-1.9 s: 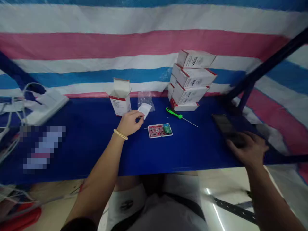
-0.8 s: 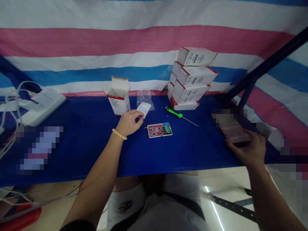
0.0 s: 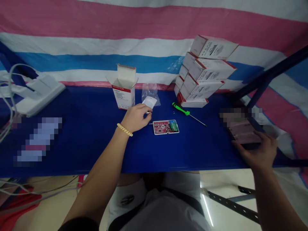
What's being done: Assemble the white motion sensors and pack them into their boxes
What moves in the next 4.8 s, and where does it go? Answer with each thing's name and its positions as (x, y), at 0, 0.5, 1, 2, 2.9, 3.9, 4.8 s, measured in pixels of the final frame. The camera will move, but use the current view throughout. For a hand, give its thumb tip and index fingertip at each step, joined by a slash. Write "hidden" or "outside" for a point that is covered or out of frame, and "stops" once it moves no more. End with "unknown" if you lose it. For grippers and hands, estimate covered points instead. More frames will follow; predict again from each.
right hand: (231, 140)/(253, 130) (230, 140)/(267, 128) (231, 140)/(252, 129) (234, 138)/(243, 138) (230, 138)/(234, 136) (230, 138)/(241, 130) (231, 138)/(243, 132)

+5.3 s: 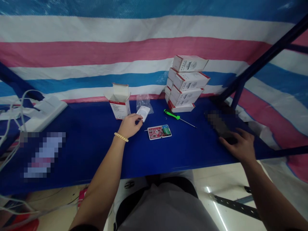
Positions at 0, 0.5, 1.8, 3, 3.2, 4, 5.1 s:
red circuit board with antenna: (155, 133) (155, 133) (155, 133) (151, 130) (151, 130) (151, 131) (150, 128)
white sensor back shell: (160, 132) (160, 132) (160, 132) (155, 130) (155, 130) (154, 131) (154, 128)
blue-green battery pack: (166, 130) (166, 130) (166, 130) (162, 128) (161, 128) (161, 129) (160, 126)
left hand: (141, 120)/(143, 119) (140, 121)/(142, 119) (157, 144)/(155, 124) (154, 140)/(150, 125) (150, 127)/(146, 116) (147, 128)/(150, 127) (150, 135)/(150, 123)
right hand: (220, 137)/(227, 132) (226, 134)/(236, 129) (161, 137)/(157, 121) (157, 136)/(152, 125) (157, 136)/(152, 124) (157, 137)/(153, 127) (160, 132)/(159, 123)

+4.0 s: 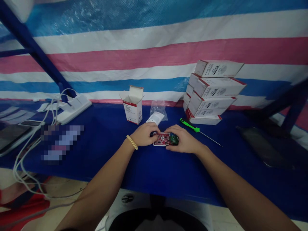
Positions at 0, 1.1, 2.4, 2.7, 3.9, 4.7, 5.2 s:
red circuit board with antenna: (162, 139) (161, 135) (160, 129) (160, 128) (164, 130) (175, 125) (171, 132)
white sensor back shell: (165, 141) (165, 136) (165, 127) (164, 126) (167, 123) (168, 134) (168, 137)
blue-green battery pack: (173, 139) (173, 135) (178, 135) (182, 131) (181, 128) (191, 122) (187, 124)
left hand: (157, 135)/(161, 134) (159, 144)/(161, 130) (159, 136)/(160, 123) (159, 135)/(160, 122) (162, 135)/(162, 119) (166, 140)/(162, 127) (163, 126)/(161, 132)
right hand: (167, 148)/(164, 135) (171, 142)/(172, 131) (176, 137)/(175, 134) (176, 136)/(178, 132) (166, 133)/(174, 131) (175, 128)/(186, 126) (172, 126)/(181, 128)

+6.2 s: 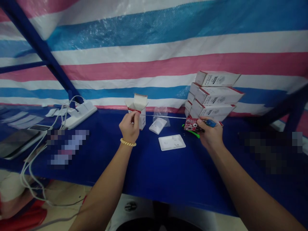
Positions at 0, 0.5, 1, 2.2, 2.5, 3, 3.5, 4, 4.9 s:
red circuit board with antenna: (193, 125) (191, 125) (185, 127) (195, 123) (191, 127) (175, 137) (178, 138) (172, 139) (170, 138)
blue-green battery pack: (210, 123) (209, 124) (204, 125) (215, 121) (210, 123) (191, 130) (190, 129) (186, 131) (184, 131)
left hand: (137, 113)/(137, 113) (139, 115)/(137, 110) (159, 129)/(155, 117) (145, 119)/(146, 120) (151, 124)/(151, 126) (164, 134)/(163, 133) (165, 154)/(166, 132) (169, 150)/(170, 130) (168, 147)/(169, 137)
right hand: (195, 119)/(201, 118) (194, 119)/(201, 120) (189, 122)/(195, 123) (198, 118)/(205, 118) (194, 121)/(200, 121) (177, 130)/(182, 129) (180, 131)/(181, 129) (175, 133)/(178, 130) (176, 131)/(176, 127)

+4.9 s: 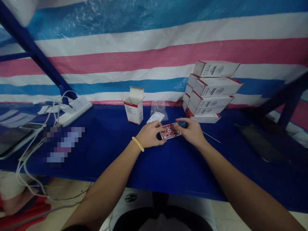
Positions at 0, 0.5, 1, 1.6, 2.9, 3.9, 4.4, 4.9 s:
blue-green battery pack: (182, 124) (179, 129) (178, 133) (177, 135) (175, 133) (179, 131) (178, 128) (180, 128)
left hand: (166, 140)/(166, 130) (164, 142)/(167, 131) (164, 143)/(169, 134) (164, 145)/(168, 134) (165, 146)/(166, 135) (169, 145)/(170, 135) (168, 141)/(169, 132) (171, 140)/(174, 130)
right hand: (174, 124)/(174, 121) (174, 123)/(176, 121) (172, 126)/(173, 127) (174, 127)/(175, 131) (175, 130)/(174, 132) (176, 130)/(178, 130) (175, 128)/(176, 124) (178, 127)/(176, 124)

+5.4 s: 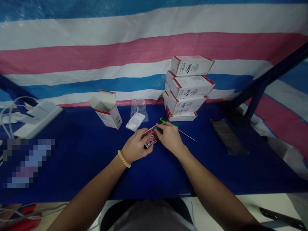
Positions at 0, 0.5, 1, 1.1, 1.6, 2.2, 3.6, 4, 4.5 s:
blue-green battery pack: (158, 130) (158, 131) (156, 134) (155, 134) (155, 134) (156, 138) stops
right hand: (156, 128)/(155, 124) (156, 126)/(155, 120) (176, 128)/(175, 124) (205, 131)/(206, 125) (221, 139)/(236, 131) (156, 137)/(158, 128) (153, 133)/(154, 130) (151, 137)/(153, 131) (151, 137)/(154, 132)

